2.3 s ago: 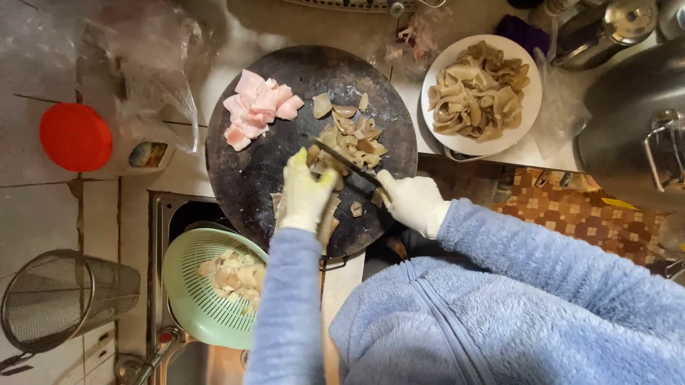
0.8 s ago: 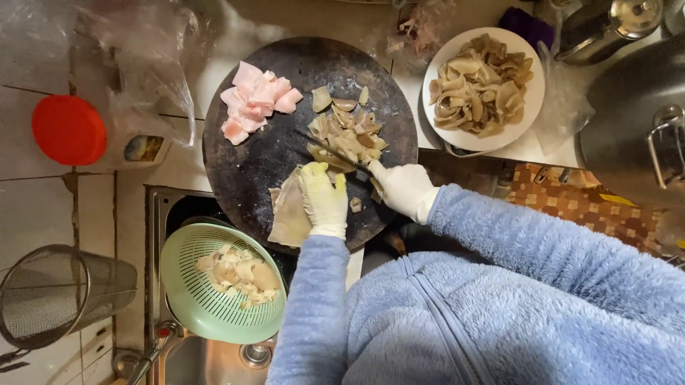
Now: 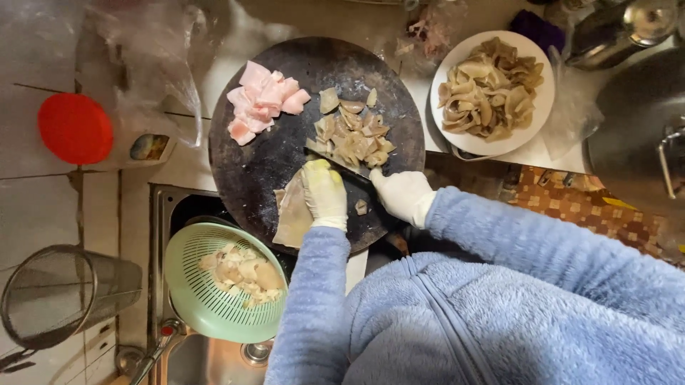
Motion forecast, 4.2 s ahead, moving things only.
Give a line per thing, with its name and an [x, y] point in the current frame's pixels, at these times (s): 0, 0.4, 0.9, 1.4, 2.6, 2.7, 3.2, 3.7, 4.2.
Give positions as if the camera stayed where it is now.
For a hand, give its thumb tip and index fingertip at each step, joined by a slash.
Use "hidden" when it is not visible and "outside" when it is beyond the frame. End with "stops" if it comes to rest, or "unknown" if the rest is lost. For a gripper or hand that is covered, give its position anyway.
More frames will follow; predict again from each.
cleaver with wooden handle: [345, 169] [375, 133] [349, 183] [345, 176] [360, 150] [389, 131] [370, 163] [438, 148] [568, 118]
bunch of chopped brownish pork skin pieces: [352, 138] [350, 139] [350, 138] [344, 137] [347, 137] [344, 136] [340, 131] [403, 99] [532, 60]
left hand: [330, 169]/[329, 167] [358, 160]/[353, 146] [286, 140]/[284, 141] [319, 178]/[304, 160] [304, 150]/[294, 140] [308, 148]/[293, 127] [360, 122]/[341, 112] [424, 100]/[386, 81] [554, 62]/[552, 43]
right hand: [383, 190]/[378, 176] [400, 169]/[407, 156] [382, 206]/[381, 192] [375, 192]/[376, 177] [389, 177]/[391, 162] [407, 164]/[411, 147] [376, 185]/[379, 173] [434, 177]/[433, 159] [559, 147]/[554, 151]

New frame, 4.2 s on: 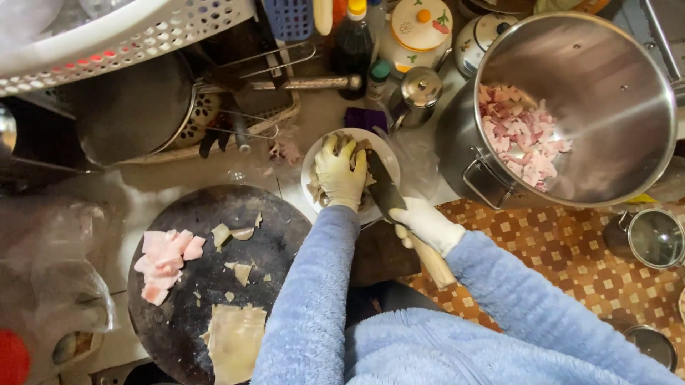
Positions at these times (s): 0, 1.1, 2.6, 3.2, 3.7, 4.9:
cleaver with wooden handle: [385, 190] [380, 186] [270, 329] [240, 321] [268, 329] [232, 331]
left hand: [364, 152]/[353, 142] [364, 183]/[317, 140] [245, 339]/[215, 340] [239, 334]/[220, 333] [234, 332]/[215, 334] [239, 337]/[222, 341]
right hand: [391, 213]/[390, 217] [394, 216]/[390, 218] [297, 329]/[284, 317] [285, 333]/[271, 315] [301, 334]/[304, 318] [273, 332]/[264, 324]

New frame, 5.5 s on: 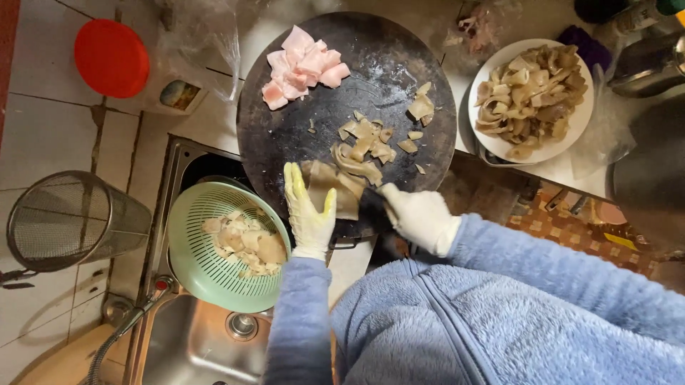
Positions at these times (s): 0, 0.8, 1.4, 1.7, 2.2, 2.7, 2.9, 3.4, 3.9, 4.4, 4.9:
cleaver with wooden handle: [367, 195] [344, 186] [353, 183] [349, 178] [355, 188] [341, 189] [346, 185] [339, 194] [347, 192] [359, 172] [320, 188]
large sheet of cooked pork skin: [333, 188] [331, 186] [334, 186] [335, 183] [323, 191] [326, 191] [327, 190] [329, 180] [334, 179] [329, 177] [330, 166]
left hand: [332, 191]/[295, 164] [338, 198]/[322, 189] [337, 193]/[326, 185] [341, 190]/[330, 183] [322, 206]/[309, 193] [318, 201]/[316, 192] [330, 202]/[316, 199] [328, 201]/[315, 192] [322, 193]/[309, 189] [326, 195]/[301, 186] [314, 196]/[307, 191]
right hand: [388, 208]/[389, 197] [390, 215]/[381, 199] [393, 209]/[385, 202] [390, 206]/[384, 199] [392, 218]/[393, 204] [382, 214]/[380, 206] [388, 216]/[389, 206] [378, 218]/[377, 211] [384, 219]/[383, 209] [392, 207]/[397, 194] [356, 216]/[352, 203]

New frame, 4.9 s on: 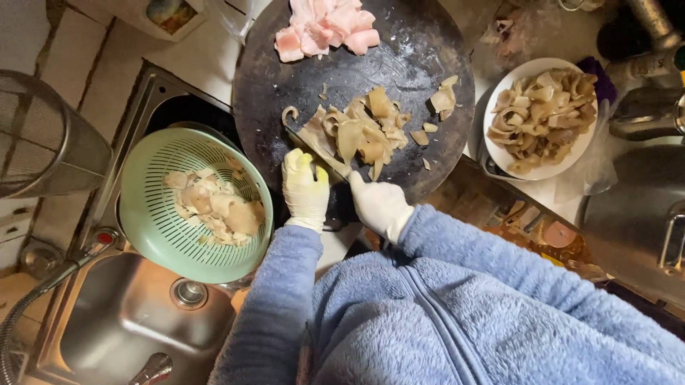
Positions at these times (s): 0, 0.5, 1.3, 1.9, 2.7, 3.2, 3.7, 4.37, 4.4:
cleaver with wooden handle: [324, 158] [342, 172] [417, 148] [416, 161] [409, 139] [433, 156] [414, 129] [379, 99] [383, 104]
large sheet of cooked pork skin: [340, 136] [345, 138] [368, 128] [371, 115] [379, 121] stops
left hand: [315, 166]/[310, 159] [311, 160]/[310, 164] [374, 133]/[341, 111] [393, 140]/[346, 106] [393, 146]/[371, 86] [397, 153]/[367, 81] [367, 106]/[358, 90] [368, 105]/[361, 98] [368, 103]/[361, 97]
right hand: [358, 196]/[355, 182] [375, 208]/[376, 199] [438, 193]/[443, 175] [430, 203]/[436, 185] [427, 185]/[433, 172] [452, 199]/[460, 185] [435, 175]/[438, 159] [408, 151]/[405, 129] [412, 154]/[409, 129]

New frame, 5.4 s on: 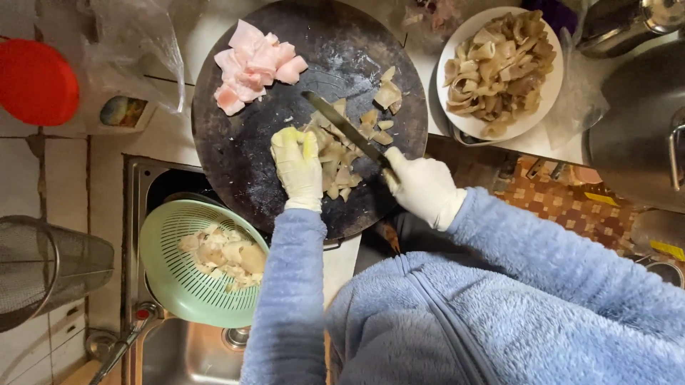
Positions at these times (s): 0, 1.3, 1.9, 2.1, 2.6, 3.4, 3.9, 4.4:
cleaver with wooden handle: [350, 132] [327, 132] [316, 155] [317, 153] [312, 158] [312, 139] [295, 148] [374, 170]
large sheet of cooked pork skin: [335, 150] [333, 148] [329, 147] [328, 147] [328, 145] [323, 150] [326, 139] [325, 151]
left hand: [310, 135]/[301, 140] [298, 143]/[292, 142] [283, 147]/[276, 146] [280, 146]/[280, 150] [286, 152]/[286, 154] [290, 152]/[286, 162] [314, 162]/[311, 164] [288, 146]/[281, 161]
right hand: [386, 174]/[392, 158] [363, 170]/[371, 156] [355, 181]/[358, 174] [359, 177]/[360, 171] [355, 185]/[349, 170] [350, 171]/[357, 162] [334, 175]/[333, 167] [414, 205]/[416, 195]

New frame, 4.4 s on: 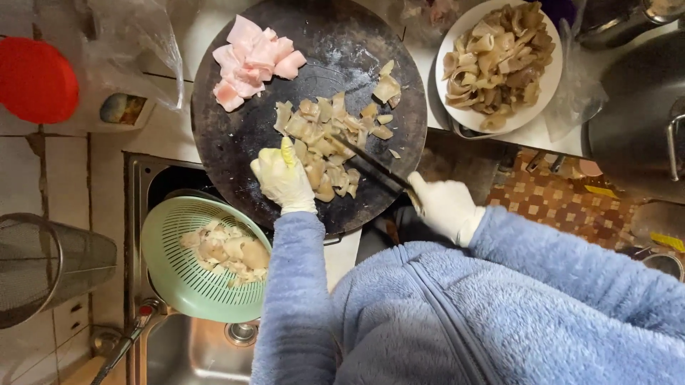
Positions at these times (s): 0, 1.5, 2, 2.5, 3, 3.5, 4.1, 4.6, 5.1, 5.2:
cleaver with wooden handle: [372, 163] [349, 171] [315, 172] [290, 160] [341, 130] [362, 146] [341, 153] [360, 130] [388, 122] [413, 121]
large sheet of cooked pork skin: [324, 144] [328, 143] [322, 137] [316, 137] [323, 143] [325, 124] [305, 118] [329, 76] [384, 51] [432, 38]
left hand: [287, 140]/[281, 155] [289, 175]/[278, 169] [294, 171]/[295, 170] [305, 176]/[302, 173] [359, 178]/[299, 156] [356, 131]/[311, 97] [330, 113]/[299, 104] [332, 80]/[296, 58] [433, 63]/[404, 16] [475, 65]/[487, 39]
right hand: [413, 197]/[415, 187] [390, 206]/[392, 196] [359, 189]/[353, 181] [328, 175]/[329, 174] [375, 163]/[379, 161] [379, 178]/[381, 162] [356, 182]/[360, 161] [371, 173]/[380, 152] [390, 171]/[405, 148] [407, 166]/[427, 140]

